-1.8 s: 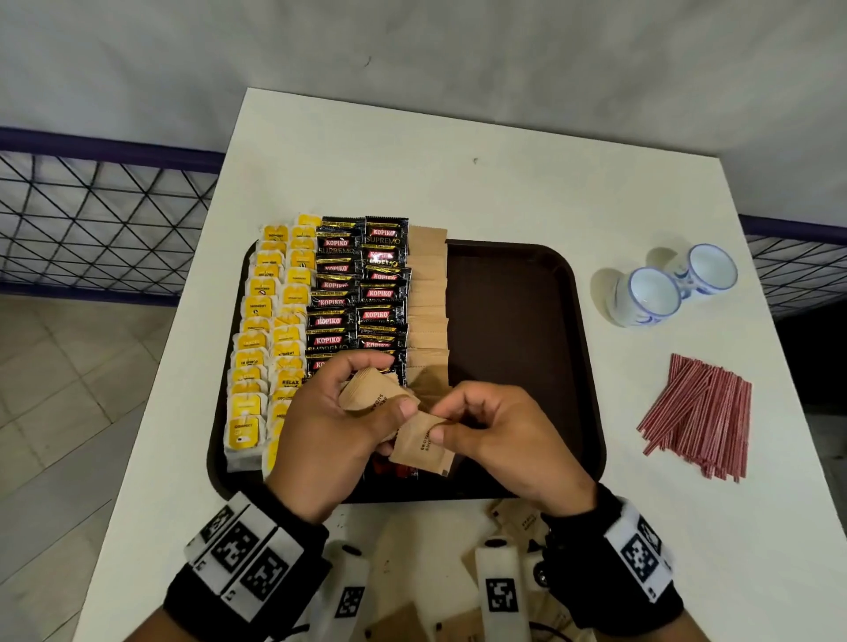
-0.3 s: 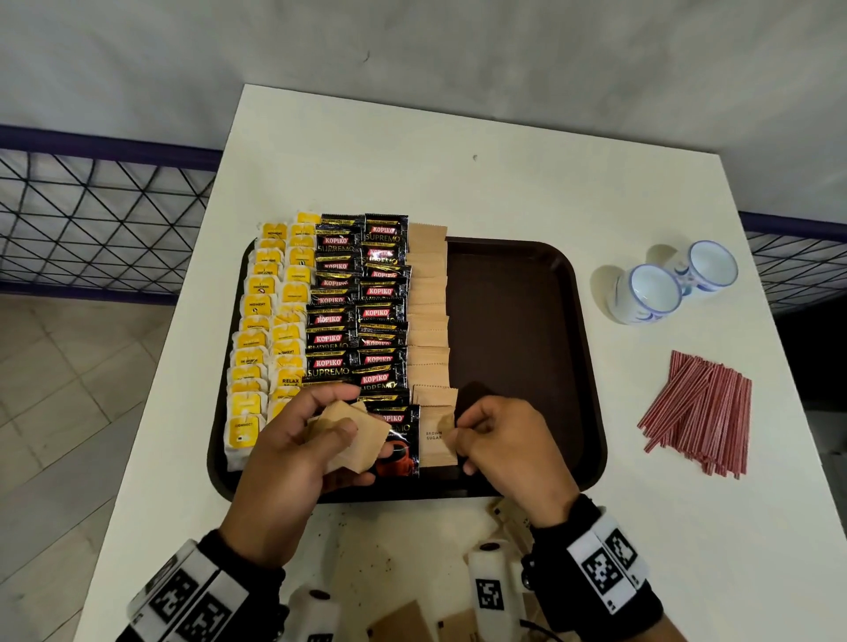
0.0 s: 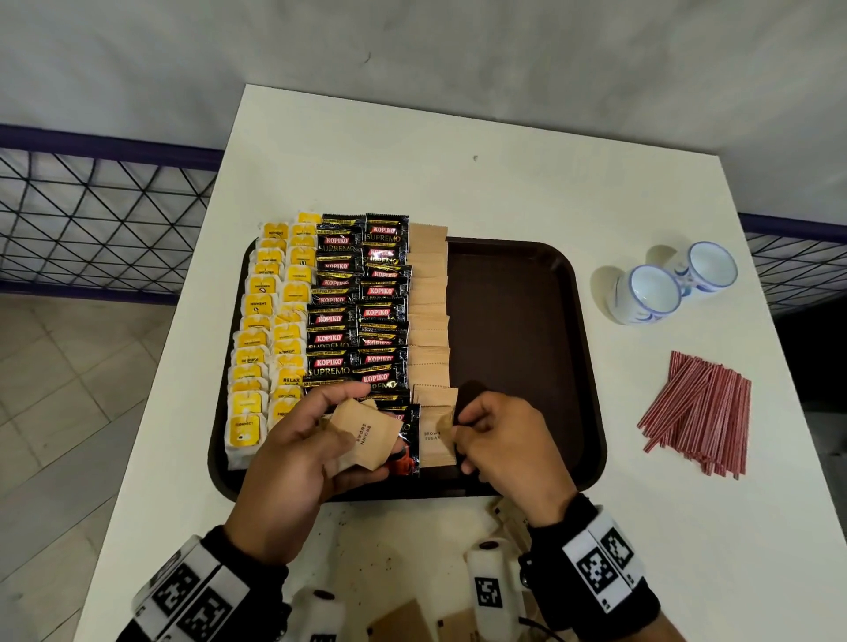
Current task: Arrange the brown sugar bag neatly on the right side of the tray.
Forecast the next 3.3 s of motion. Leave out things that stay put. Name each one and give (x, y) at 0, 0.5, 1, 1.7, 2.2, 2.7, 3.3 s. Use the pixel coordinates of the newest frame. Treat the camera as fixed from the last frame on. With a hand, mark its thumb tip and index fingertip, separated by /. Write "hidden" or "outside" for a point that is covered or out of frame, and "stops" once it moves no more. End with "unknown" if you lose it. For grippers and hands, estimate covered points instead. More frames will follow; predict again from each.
brown sugar packet: (438, 437) (438, 457) (438, 457) hidden hidden hidden hidden
brown sugar packet: (367, 434) (409, 415) (420, 421) (441, 449) stops
brown sugar packet: hidden (365, 413) (379, 444) (356, 448) (358, 458) (359, 456) (367, 441)
left hand: (348, 439)/(372, 395) (404, 417)/(401, 384) (400, 425)/(399, 413) (359, 433)/(370, 417) (361, 445)/(376, 429) (364, 443)/(377, 428) (358, 435)/(383, 408)
right hand: (450, 423)/(456, 425) (416, 426)/(429, 415) (439, 409)/(443, 400) (452, 431)/(450, 430) (441, 432)/(441, 421) (451, 409)/(440, 402) (452, 398)/(449, 393)

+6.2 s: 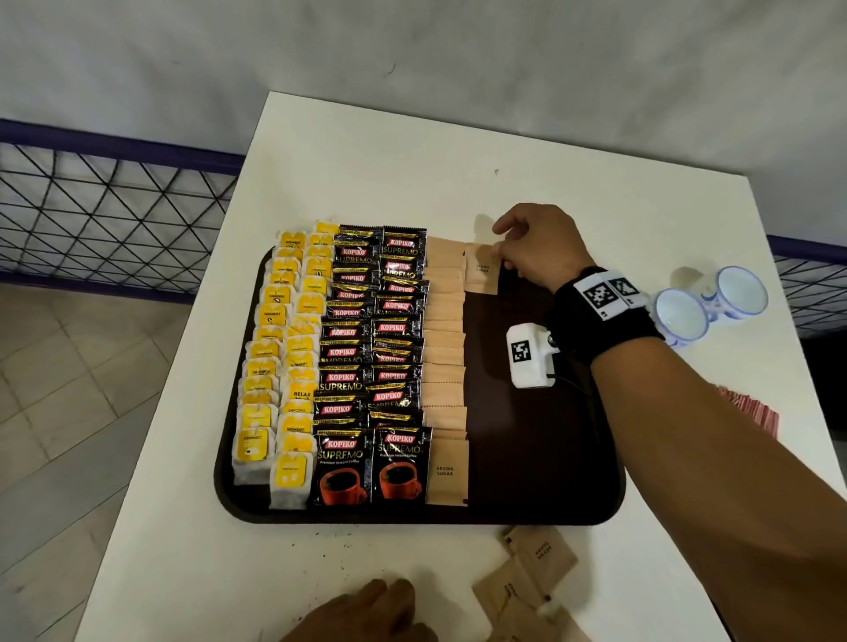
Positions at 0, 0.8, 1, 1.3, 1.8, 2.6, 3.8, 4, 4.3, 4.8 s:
bunch of brown sugar packets: (527, 596) (527, 596) (502, 622) (497, 618) (491, 602) (494, 581) (492, 533) (487, 509) (466, 473) (447, 449)
brown sugar packet: hidden hidden hidden hidden hidden hidden (536, 633) (530, 591) (508, 505) (474, 431)
left hand: (388, 620)/(409, 633) outside/(464, 631) outside/(462, 623) outside outside/(503, 632) outside/(514, 591) (520, 613)/(522, 579) (525, 587)/(524, 548) (520, 555)/(524, 492) (494, 477)/(489, 433)
right hand: (500, 249)/(493, 236) outside/(598, 593) outside outside/(551, 640) outside/(591, 619) outside/(538, 641) (539, 635)/(538, 591) (533, 593)/(533, 548) (506, 510)/(506, 474) (479, 448)/(489, 433)

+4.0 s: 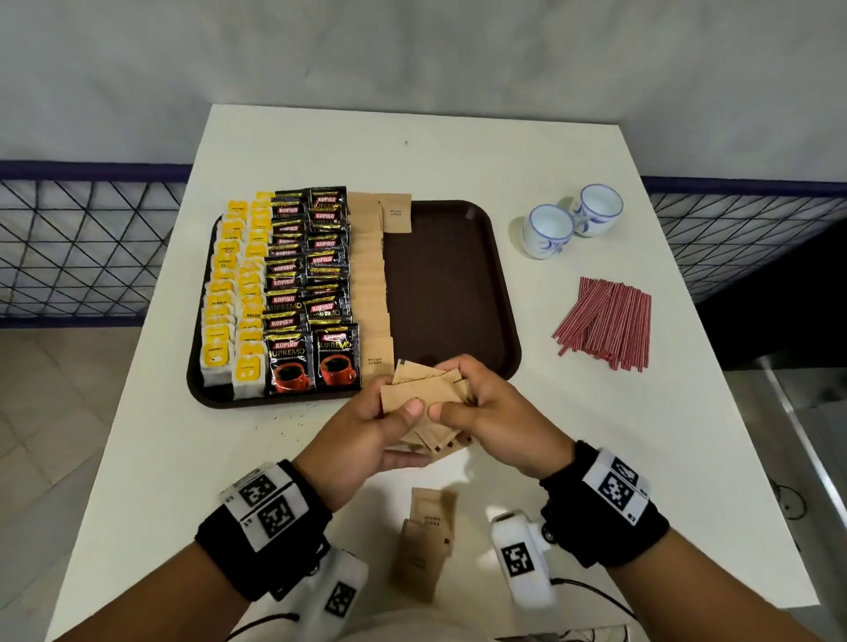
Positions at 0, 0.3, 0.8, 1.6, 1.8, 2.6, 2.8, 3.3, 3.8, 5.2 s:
bunch of brown sugar packets: (426, 405) (403, 375) (386, 360) (373, 365) (375, 367) (375, 367) (372, 358) (347, 312) (339, 311) (343, 319)
brown sugar packet: (420, 396) (391, 330) (365, 288) (416, 230) (404, 221) (394, 218) (390, 213) (376, 197) (376, 197) hidden
brown sugar packet: hidden hidden hidden hidden hidden hidden hidden (339, 253) (339, 242) (386, 217)
left hand: (421, 401)/(425, 385) (403, 363)/(418, 340) (389, 325)/(390, 305) (361, 335)/(358, 308) (366, 333)/(361, 312) (358, 335)/(358, 311) (357, 327)/(353, 302) (339, 268)/(340, 248) (335, 273)/(332, 251) (329, 283)/(326, 263)
right hand: (430, 408)/(429, 380) (398, 344)/(401, 326) (376, 307)/(383, 297) (434, 233)/(423, 219) (422, 221)/(419, 213) (403, 210)/(413, 208) (401, 208)/(408, 211) (360, 269)/(353, 249) (358, 273)/(355, 252) (400, 208)/(417, 206)

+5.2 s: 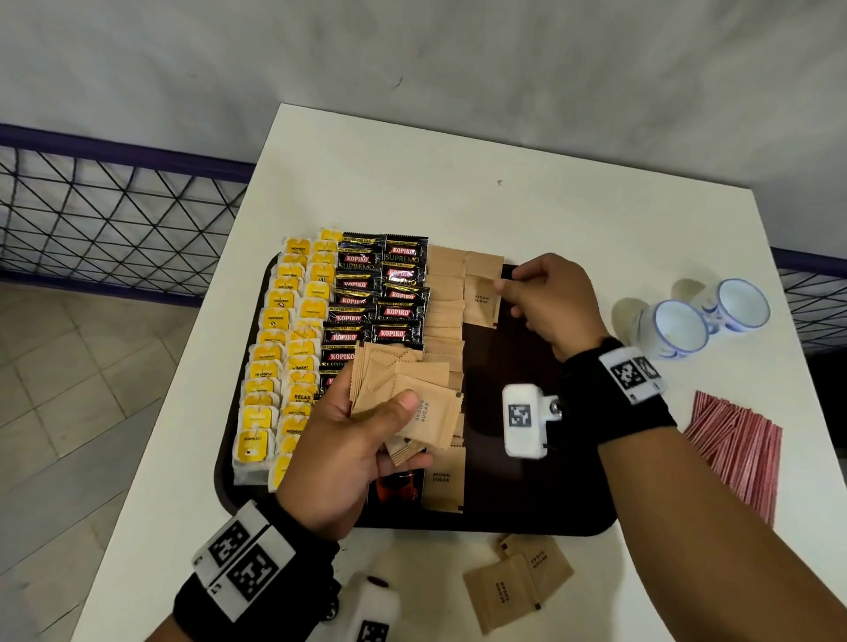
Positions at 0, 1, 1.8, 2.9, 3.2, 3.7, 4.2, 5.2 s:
bunch of brown sugar packets: (400, 394) (399, 373) (384, 393) (398, 383) (406, 387) (403, 394) (410, 395) (396, 404)
brown sugar packet: (427, 412) (444, 404) (487, 309) (484, 298) (484, 298) (484, 298) hidden hidden
brown sugar packet: hidden hidden (413, 394) (434, 378) (478, 344) (487, 323) (481, 321) (480, 304)
brown sugar packet: hidden hidden hidden hidden (424, 386) (420, 393) (429, 390) (484, 335)
left hand: (412, 404)/(407, 363) (414, 376)/(408, 342) (397, 396)/(393, 359) (417, 380)/(410, 346) (415, 382)/(419, 350) (411, 394)/(413, 361) (419, 396)/(416, 362) (407, 407)/(407, 370)
right hand: (494, 281)/(514, 280) (444, 398)/(456, 379) (508, 323)/(508, 314) (451, 362)/(460, 351) (492, 350)/(499, 345) (506, 325)/(506, 322) (488, 310)/(499, 315) (500, 335)/(505, 338)

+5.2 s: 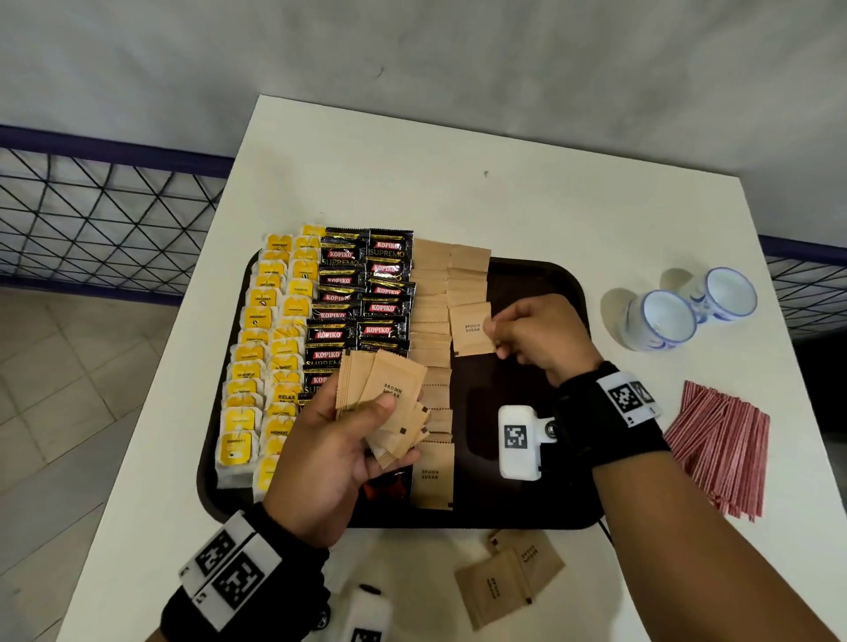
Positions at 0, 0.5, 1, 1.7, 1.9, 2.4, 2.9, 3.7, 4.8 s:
bunch of brown sugar packets: (381, 402) (386, 402) (399, 401) (395, 408) (398, 408) (408, 423) (408, 424) (418, 428) (416, 439)
brown sugar packet: (471, 330) (469, 330) (467, 312) (467, 312) (467, 312) hidden hidden hidden hidden
brown sugar packet: (394, 390) (402, 389) (474, 349) (469, 348) (472, 335) (472, 335) (472, 335) hidden hidden
brown sugar packet: hidden hidden (401, 385) (400, 388) (404, 387) (488, 354) (482, 362) (476, 357) (476, 357)
brown sugar packet: hidden hidden hidden hidden hidden (399, 409) (403, 409) (425, 412) (495, 387)
left hand: (392, 406)/(392, 367) (399, 407)/(398, 369) (411, 400)/(415, 370) (408, 409)/(407, 373) (412, 409)/(411, 372) (390, 395)/(421, 380) (402, 405)/(420, 375) (419, 408)/(422, 383) (403, 434)/(428, 385)
right hand: (488, 329)/(494, 332) (476, 324)/(482, 322) (483, 350)/(478, 342) (481, 337)/(493, 331) (463, 337)/(477, 333) (489, 353)/(504, 348) (488, 351)/(492, 343) (460, 351)/(476, 344) (506, 372)/(508, 372)

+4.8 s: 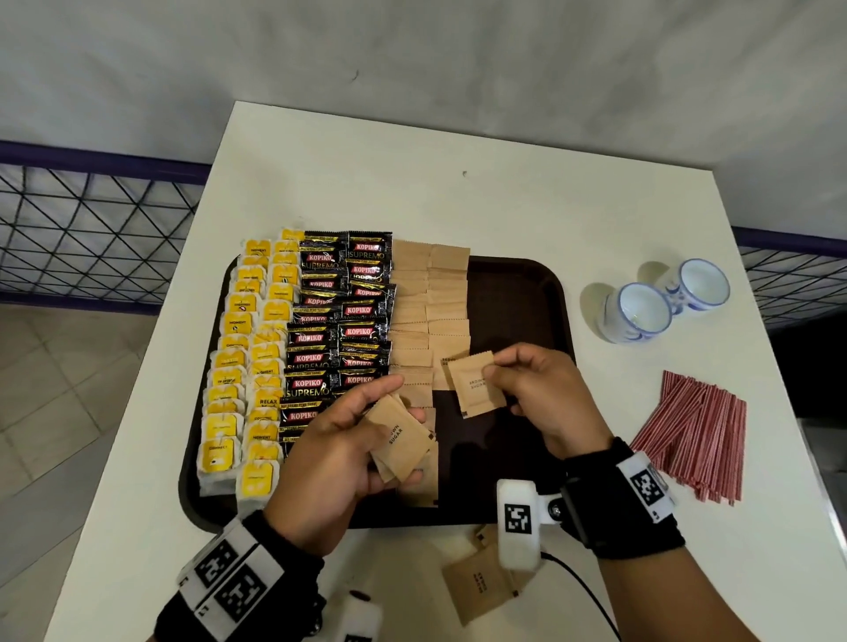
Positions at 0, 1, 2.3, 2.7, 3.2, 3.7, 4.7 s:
brown sugar packet: (476, 384) (452, 375) (449, 357) hidden hidden hidden hidden
brown sugar packet: (398, 434) (421, 426) (452, 392) (452, 382) (452, 382) hidden hidden
brown sugar packet: hidden hidden (409, 441) (430, 440) (463, 420) (457, 414) (457, 414)
small bunch of brown sugar packets: (483, 577) (483, 577) (483, 577) (483, 577) (483, 577) (483, 577) (492, 605)
pair of brown sugar packets: hidden hidden hidden hidden outside outside (443, 616)
left hand: (386, 433)/(409, 384) (407, 430)/(406, 397) (394, 427)/(398, 399) (400, 417)/(413, 406) (389, 477)/(398, 460) (433, 625)/(430, 586) outside/(458, 574)
right hand: (487, 369)/(489, 368) (457, 358)/(471, 358) (464, 384)/(470, 390) (454, 422)/(452, 416) (482, 420)/(483, 419) (520, 455)/(530, 459) (487, 596)/(505, 522)

